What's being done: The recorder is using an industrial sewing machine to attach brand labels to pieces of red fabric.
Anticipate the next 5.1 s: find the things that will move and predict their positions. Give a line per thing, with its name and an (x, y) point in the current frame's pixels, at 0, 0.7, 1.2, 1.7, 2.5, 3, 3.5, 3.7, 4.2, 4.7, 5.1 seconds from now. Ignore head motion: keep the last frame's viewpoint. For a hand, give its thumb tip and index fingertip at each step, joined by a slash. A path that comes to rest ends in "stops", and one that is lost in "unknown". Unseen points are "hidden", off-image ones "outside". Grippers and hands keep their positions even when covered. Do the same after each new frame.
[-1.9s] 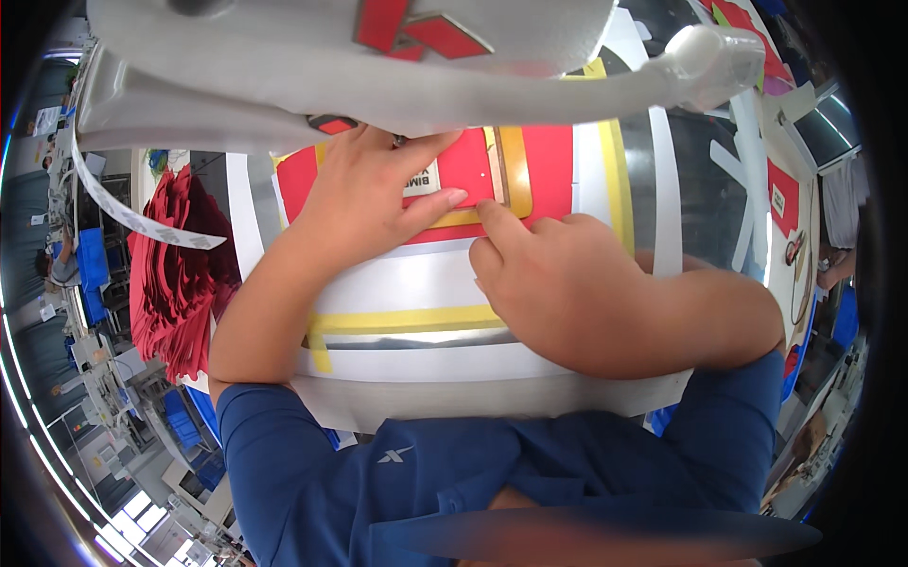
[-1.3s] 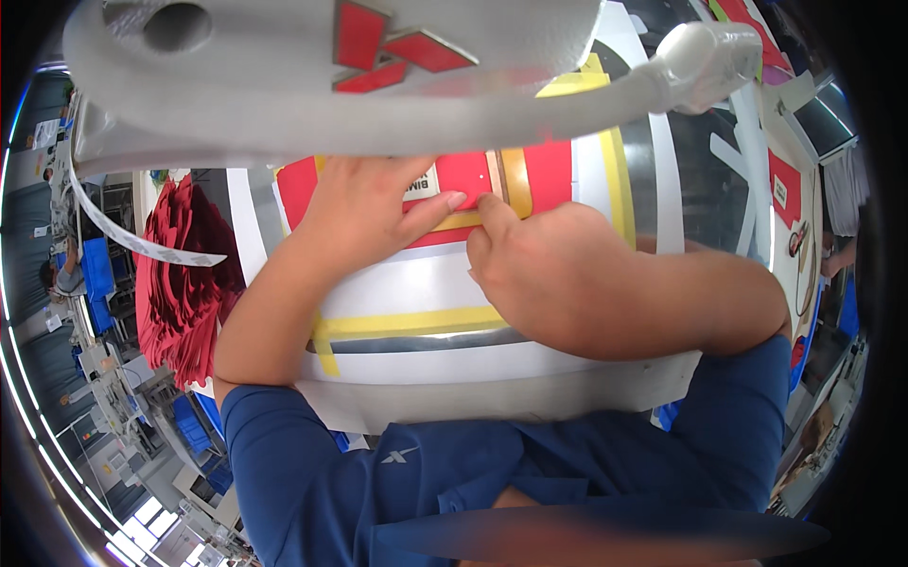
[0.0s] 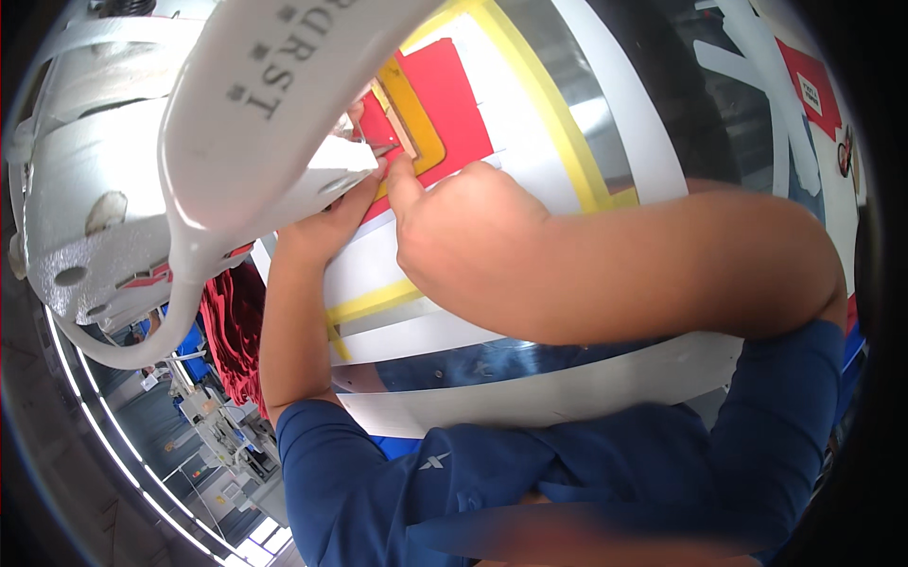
red fabric panel with labelled pocket: (390, 135) (386, 144) (386, 157) (453, 92) (308, 253) (302, 281) (298, 458) (338, 472) (359, 416) hidden hidden
left hand: (374, 168)/(358, 113) (373, 170)/(360, 117) (270, 199)/(265, 190) (314, 149)/(305, 136) (296, 293)/(280, 288) (273, 296)/(269, 274) (289, 456)/(283, 447) (322, 465)/(318, 462) (287, 404)/(287, 404) (401, 294)/(386, 266) (517, 263)/(526, 233)
right hand: (473, 251)/(444, 216) (485, 295)/(460, 251) (511, 289)/(484, 254) (514, 314)/(479, 273) (506, 308)/(505, 259) (508, 313)/(513, 261) (530, 282)/(528, 238) (528, 275)/(530, 235) (568, 272)/(562, 231) (782, 120)/(796, 110) (780, 110)/(787, 111)

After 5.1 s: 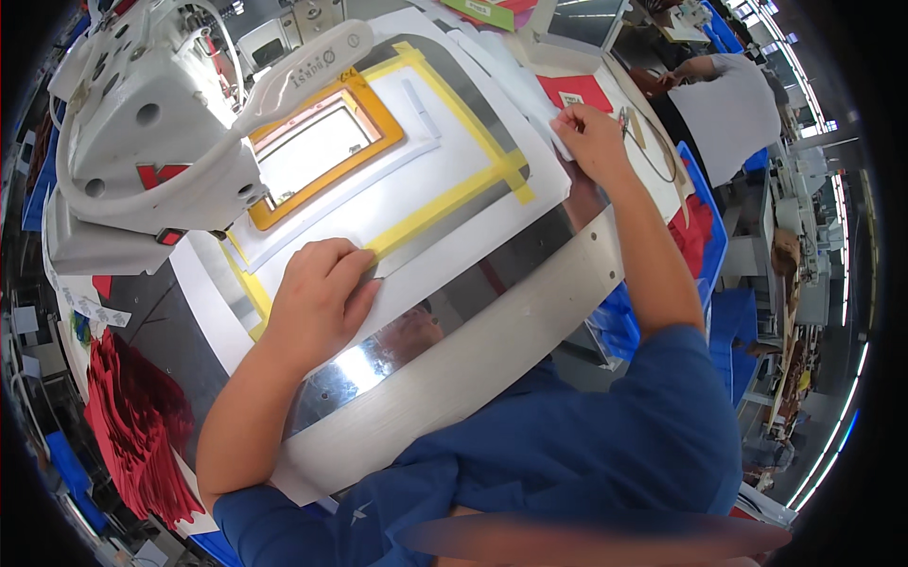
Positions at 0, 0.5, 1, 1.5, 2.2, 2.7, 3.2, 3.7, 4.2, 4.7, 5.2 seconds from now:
thin white backing strip: (522, 88) (431, 141) (348, 200) (350, 212) (346, 190) (345, 184) (329, 173) (324, 171) (305, 185) hidden hidden
plain red fabric panel: hidden hidden hidden hidden hidden hidden hidden hidden hidden (109, 435) (103, 417)
left hand: (367, 286)/(368, 256) (400, 313)/(400, 267) (420, 317)/(400, 247) (353, 279)/(322, 231) (427, 274)/(394, 192) (424, 290)/(386, 202) (424, 263)/(383, 183) (422, 262)/(382, 179) (344, 326)/(292, 259) (110, 450)/(99, 444) (117, 455)/(106, 438)
right hand: (553, 127)/(561, 126) (456, 144)/(463, 132) (392, 186)/(397, 177) (396, 184)/(400, 176) (388, 145)/(392, 139) (393, 141)/(400, 137) (393, 143)/(397, 138) (383, 162)/(368, 141) (352, 182)/(338, 167) (357, 185)/(327, 172) (390, 164)/(367, 142)

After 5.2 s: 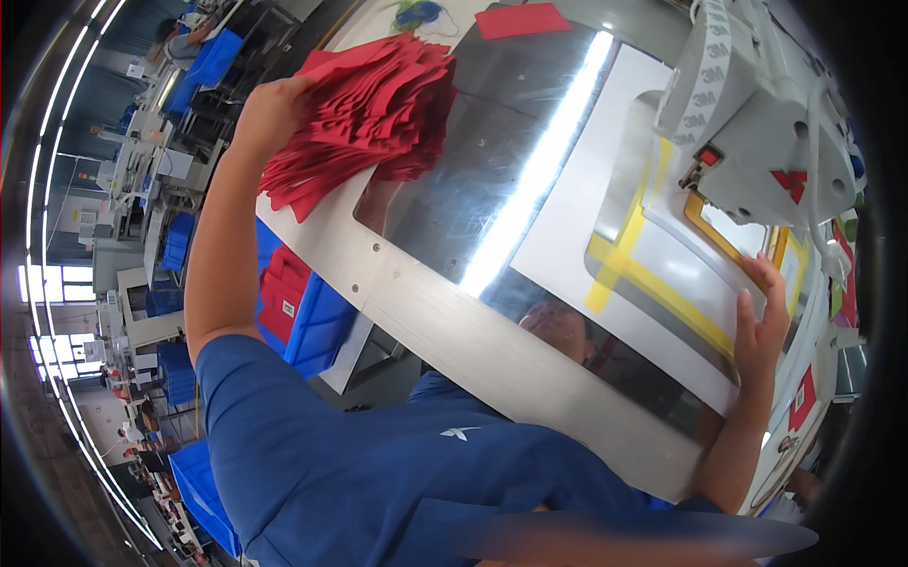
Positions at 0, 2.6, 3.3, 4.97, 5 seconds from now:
plain red fabric panel: (338, 74) (731, 226) (732, 235) stops
left hand: (304, 103)/(315, 84) (629, 270)/(651, 197) (614, 308)/(650, 237) (614, 321)/(657, 253) (613, 321)/(657, 253)
right hand: (746, 293)/(750, 262) (744, 336)/(762, 318) (742, 342)/(761, 324) (755, 345)/(763, 350) (755, 344)/(762, 349)

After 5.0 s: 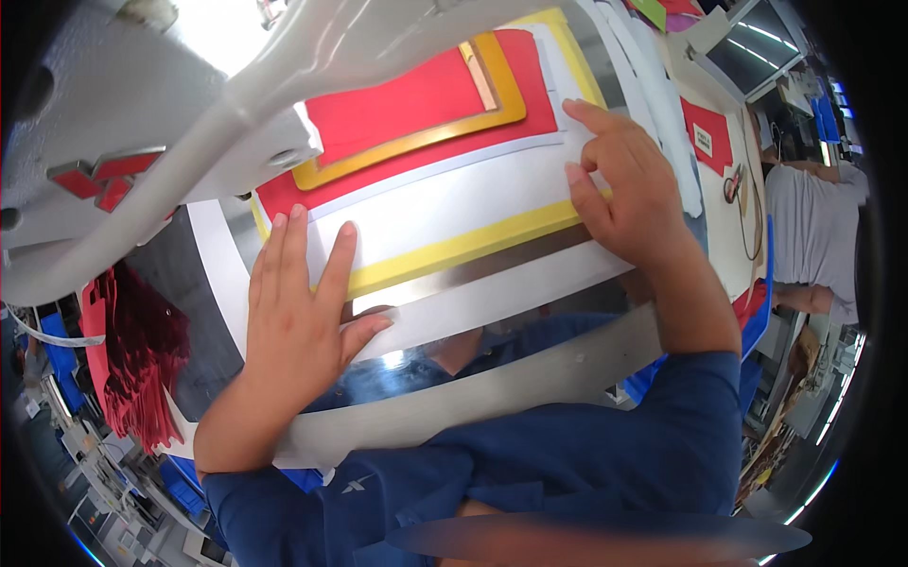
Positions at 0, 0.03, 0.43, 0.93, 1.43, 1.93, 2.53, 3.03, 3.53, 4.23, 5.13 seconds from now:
plain red fabric panel: (404, 113) (402, 116) (397, 116) (390, 117) (396, 111) (409, 105) (403, 99) (405, 105) (404, 107) (378, 165) (378, 165)
small red pocket piece with brand label: (707, 137) (707, 137) (707, 137) (707, 137) (707, 137) (707, 137) (707, 137) (707, 137) (707, 137) (707, 137) (706, 99)
left hand: (383, 320)/(348, 229) (382, 321)/(347, 229) (400, 306)/(366, 217) (400, 309)/(368, 216) (390, 307)/(355, 211) (377, 240)/(337, 147) (378, 263)/(337, 191) (420, 278)/(399, 204) (419, 278)/(387, 199) (401, 273)/(370, 198) (416, 248)/(373, 168)
right hand: (575, 172)/(591, 169) (574, 171)/(589, 169) (569, 179)/(578, 167) (563, 176)/(574, 168) (560, 181)/(572, 173) (546, 188)/(560, 164) outside (555, 27)/(545, 42) (561, 174)/(549, 121) (610, 152)/(613, 122) (710, 102)/(715, 107)

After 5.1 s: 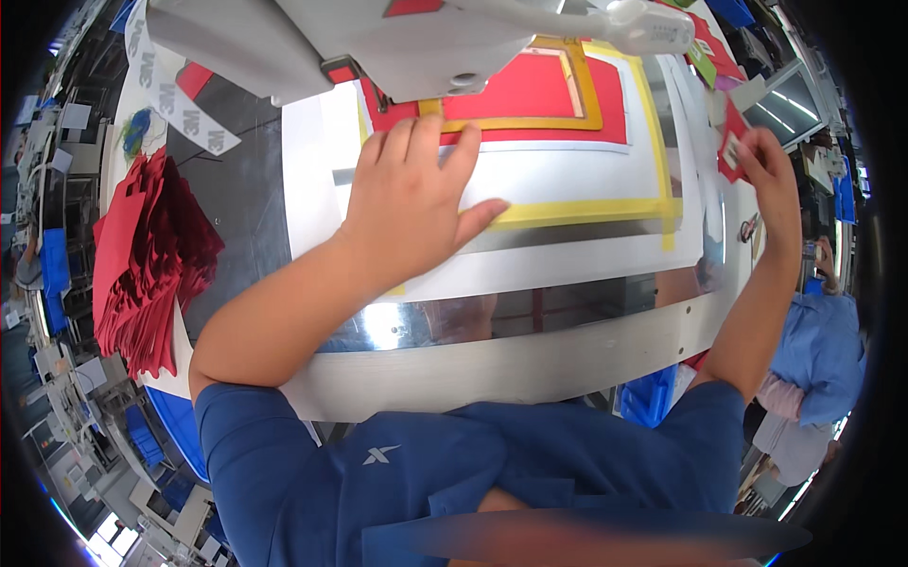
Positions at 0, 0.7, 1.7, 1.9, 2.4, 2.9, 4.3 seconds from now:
small red pocket piece with brand label: (733, 145) (496, 90) (490, 85) (483, 90) (455, 87) (455, 87) (463, 98)
left hand: (490, 211)/(472, 132) (468, 196)/(457, 132) (450, 186)/(435, 121) (447, 185)/(434, 121) (446, 197)/(430, 119) (437, 196)/(433, 116) (445, 199)/(430, 119)
right hand: (737, 147)/(740, 151) (522, 70)/(512, 62) (491, 122)/(486, 116) (470, 131)/(466, 117) (441, 105)/(434, 77) (438, 92)/(434, 61) (460, 68)/(452, 56)

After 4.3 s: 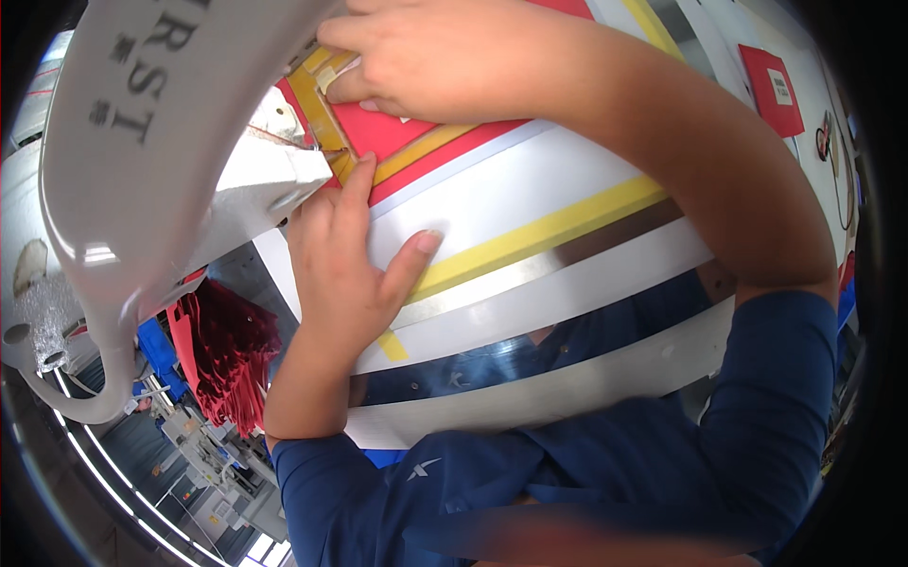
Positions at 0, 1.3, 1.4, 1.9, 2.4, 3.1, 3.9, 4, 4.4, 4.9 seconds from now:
small red pocket piece with brand label: (390, 120) (417, 112) (414, 118) (417, 119) (423, 107) (413, 103) (408, 107) (415, 111) (439, 138) (446, 151)
left hand: (431, 236)/(371, 160) (536, 282)/(487, 184) (547, 250)/(482, 150) (557, 235)/(488, 135) (558, 232)/(496, 126) (560, 233)/(488, 123) (559, 250)/(496, 131) (563, 264)/(505, 145) (577, 309)/(541, 194) (573, 320)/(546, 210)
right hand: (361, 94)/(360, 71) (421, 83)/(384, 89) (431, 81)/(397, 90) (428, 71)/(424, 69) (438, 61)/(418, 62) (422, 65)/(406, 55) (417, 80)/(404, 68) (430, 79)/(414, 68) (470, 112)/(414, 108) (461, 124)/(413, 129)

